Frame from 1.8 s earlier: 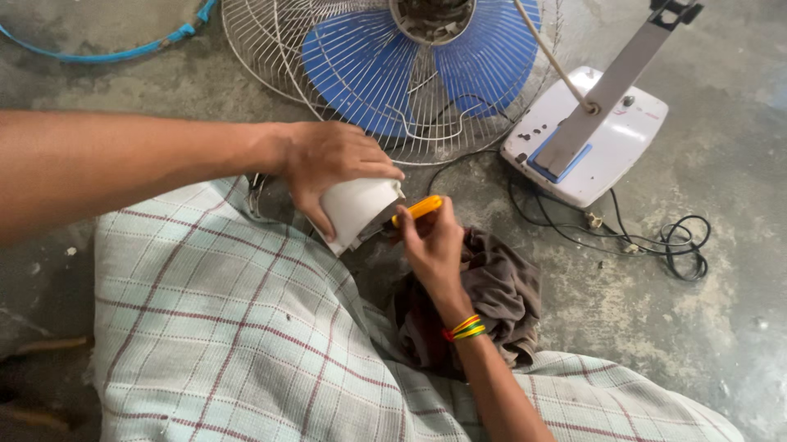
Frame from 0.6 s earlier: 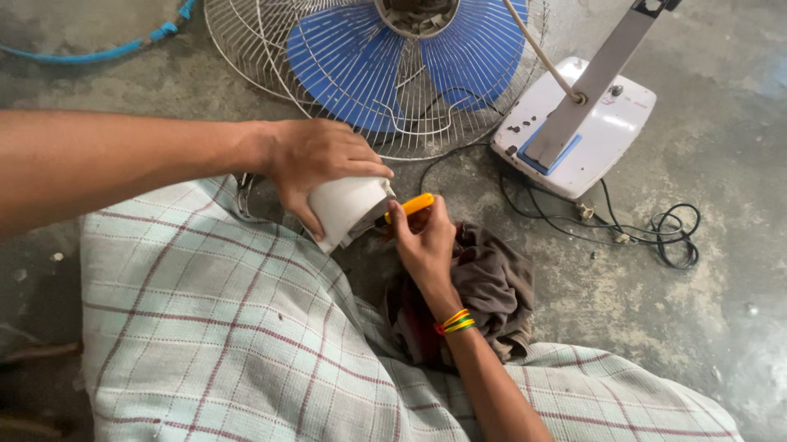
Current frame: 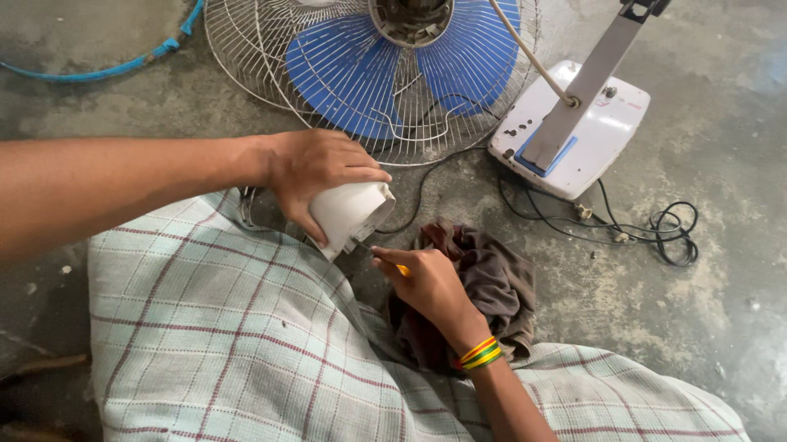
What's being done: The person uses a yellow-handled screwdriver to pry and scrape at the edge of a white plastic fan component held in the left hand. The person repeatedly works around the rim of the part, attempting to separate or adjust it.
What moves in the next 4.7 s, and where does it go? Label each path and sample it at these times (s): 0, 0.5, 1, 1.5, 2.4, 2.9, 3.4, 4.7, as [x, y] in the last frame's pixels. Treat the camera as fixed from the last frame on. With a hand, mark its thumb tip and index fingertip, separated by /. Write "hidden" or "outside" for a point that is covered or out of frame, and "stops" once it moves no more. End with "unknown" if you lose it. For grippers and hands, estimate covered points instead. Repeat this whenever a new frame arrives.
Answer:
right hand: [378, 265]/[369, 244] [373, 259]/[370, 244] [375, 267]/[374, 252] [379, 263]/[379, 245] [372, 267]/[374, 252] [381, 269]/[382, 253] [379, 258]/[383, 245] [383, 259]/[385, 246]

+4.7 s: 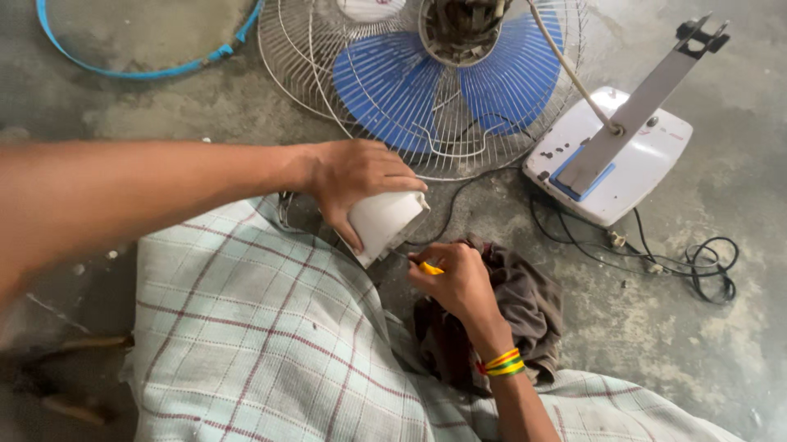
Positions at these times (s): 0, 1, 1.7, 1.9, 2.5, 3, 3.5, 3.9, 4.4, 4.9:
yellow-handled screwdriver: [423, 265] [436, 276] [433, 271] [433, 266] [434, 266] [427, 268] [427, 269] [427, 278] stops
left hand: [353, 248]/[418, 187] [362, 263]/[426, 197] [361, 258]/[425, 189] [360, 255]/[425, 188] stops
right hand: [412, 271]/[415, 258] [426, 281]/[429, 267] [421, 270]/[426, 258] [422, 270]/[428, 257] [421, 276]/[426, 264] [416, 272]/[421, 260] [416, 271]/[419, 260] [416, 277]/[421, 268] [421, 267]/[424, 270] [418, 269]/[421, 269]

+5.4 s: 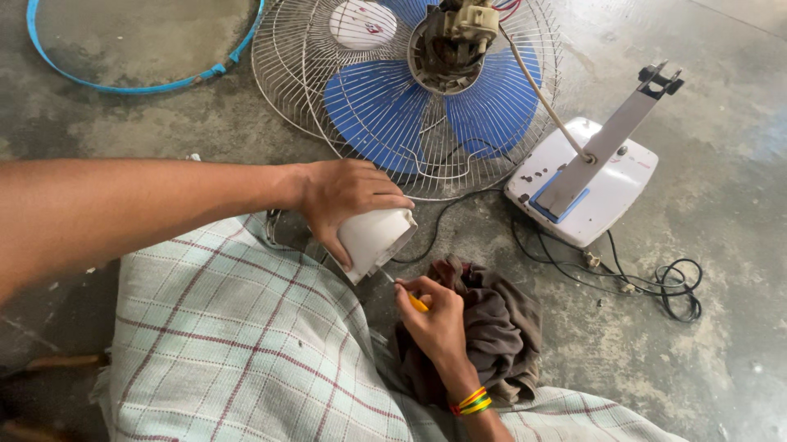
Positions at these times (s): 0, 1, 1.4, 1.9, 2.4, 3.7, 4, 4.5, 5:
white plastic fan motor cover: [369, 235] [369, 236] [371, 235] [369, 233] [368, 237] [391, 222] [359, 202] [378, 199] [378, 202]
yellow-handled screwdriver: [409, 297] [410, 300] [422, 288] [421, 289] [409, 301] [416, 291] [422, 288] [423, 291] [439, 297]
left hand: [344, 267]/[407, 205] [343, 269]/[407, 208] [345, 270]/[408, 203] [344, 269]/[410, 204] [346, 270]/[410, 204] [378, 262]/[400, 182] [350, 252]/[412, 225] [413, 247]/[454, 223] [404, 249]/[433, 235]
right hand: [401, 289]/[404, 287] [400, 294]/[407, 298] [412, 282]/[417, 277] [413, 288]/[416, 273] [399, 293]/[400, 281] [410, 299]/[411, 278] [423, 304]/[417, 276] [425, 311]/[422, 286] [441, 308]/[438, 283]

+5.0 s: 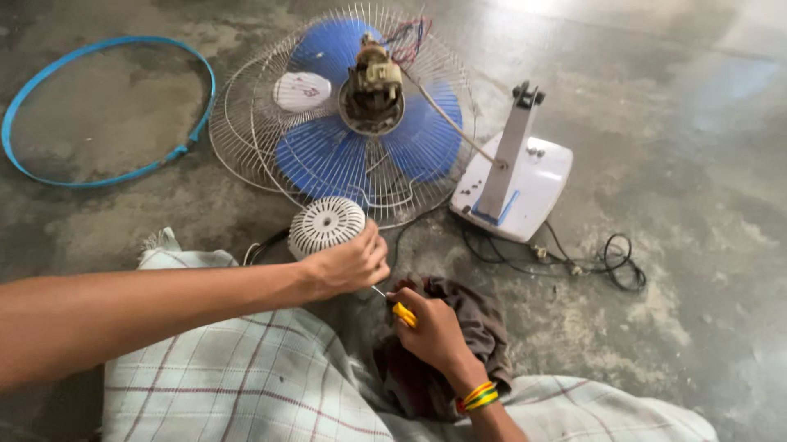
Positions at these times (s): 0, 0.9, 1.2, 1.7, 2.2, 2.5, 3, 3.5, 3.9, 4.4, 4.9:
white plastic fan motor cover: [328, 233] [316, 271] stops
yellow-handled screwdriver: [397, 308] [371, 304] [373, 299] [367, 308] [362, 311] [364, 309] [366, 304] [372, 291] [346, 311] [378, 276] [378, 259]
left hand: [360, 272]/[383, 254] [286, 298]/[355, 246] [289, 302]/[355, 245] [293, 303]/[357, 240] [293, 302]/[355, 240] [293, 302]/[356, 238] [292, 303]/[355, 237] stops
right hand: [400, 318]/[394, 296] [361, 308]/[361, 294] [357, 308]/[361, 298] [353, 308]/[358, 305] [350, 314]/[353, 306] [351, 317]/[358, 312] [353, 311]/[358, 308] [359, 303]/[364, 302] [354, 310]/[354, 294] [371, 274]/[380, 265] [368, 257]/[372, 261]

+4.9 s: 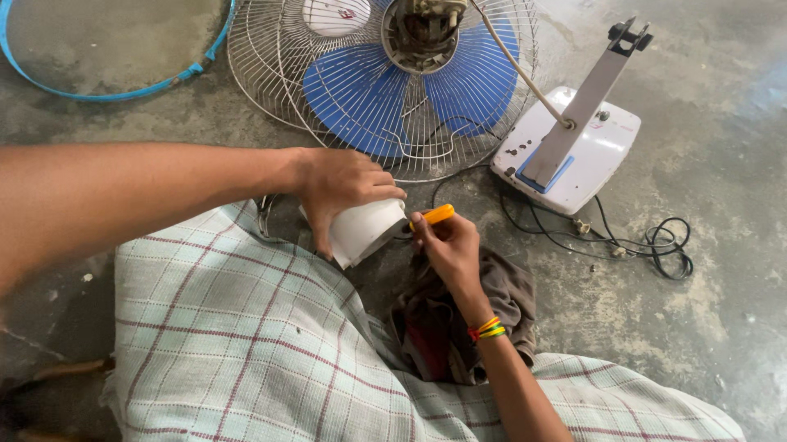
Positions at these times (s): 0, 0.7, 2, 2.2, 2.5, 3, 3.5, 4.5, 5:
yellow-handled screwdriver: [422, 220] [418, 224] [425, 221] [412, 229] [416, 226] [401, 257] [398, 270] [463, 239] [476, 203]
left hand: [325, 254]/[399, 194] [322, 257]/[398, 197] [326, 256]/[400, 197] [329, 256]/[401, 196] [328, 254]/[401, 195] [328, 260]/[400, 194] [325, 258]/[397, 194] [330, 254]/[397, 182] [339, 256]/[400, 177]
right hand: [412, 216]/[414, 220] [401, 225]/[417, 230] [402, 228]/[418, 235] [403, 225]/[416, 234] [401, 226]/[415, 235] [389, 246]/[412, 265] [388, 256]/[411, 280] [443, 232]/[456, 248] [476, 224]/[478, 211]

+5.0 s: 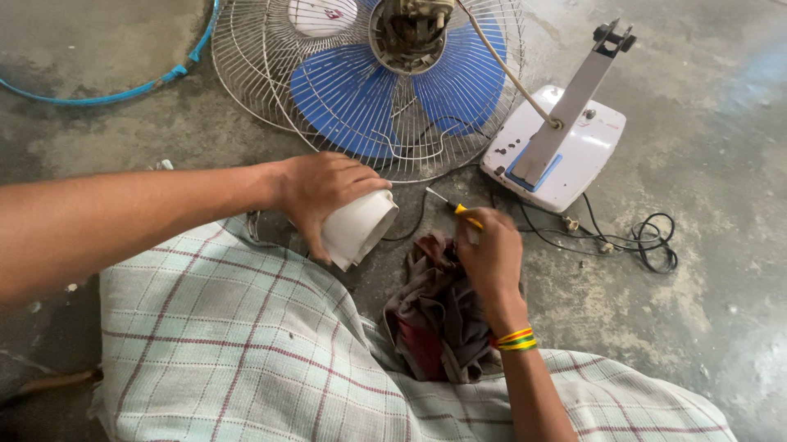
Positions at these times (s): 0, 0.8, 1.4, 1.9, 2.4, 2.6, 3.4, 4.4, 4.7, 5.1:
brown and maroon rag: [449, 311] [438, 281] [454, 288] [452, 291] [444, 292] [446, 291] [448, 300] [470, 304] [469, 299] [466, 298]
left hand: [325, 263]/[385, 182] [326, 261]/[387, 183] [327, 260]/[384, 182] [319, 256]/[387, 192] [317, 249]/[383, 189] [318, 253]/[385, 191] [328, 256]/[386, 193] [333, 262]/[393, 193] [328, 263]/[394, 195] [327, 263]/[392, 195]
right hand: [462, 228]/[465, 215] [474, 198]/[453, 196] [388, 269]/[376, 233] [386, 286]/[378, 242] [366, 290]/[360, 249] [365, 282]/[368, 238] [371, 271]/[371, 251] [397, 245]/[398, 234] [389, 258]/[384, 247] [388, 259]/[382, 245]

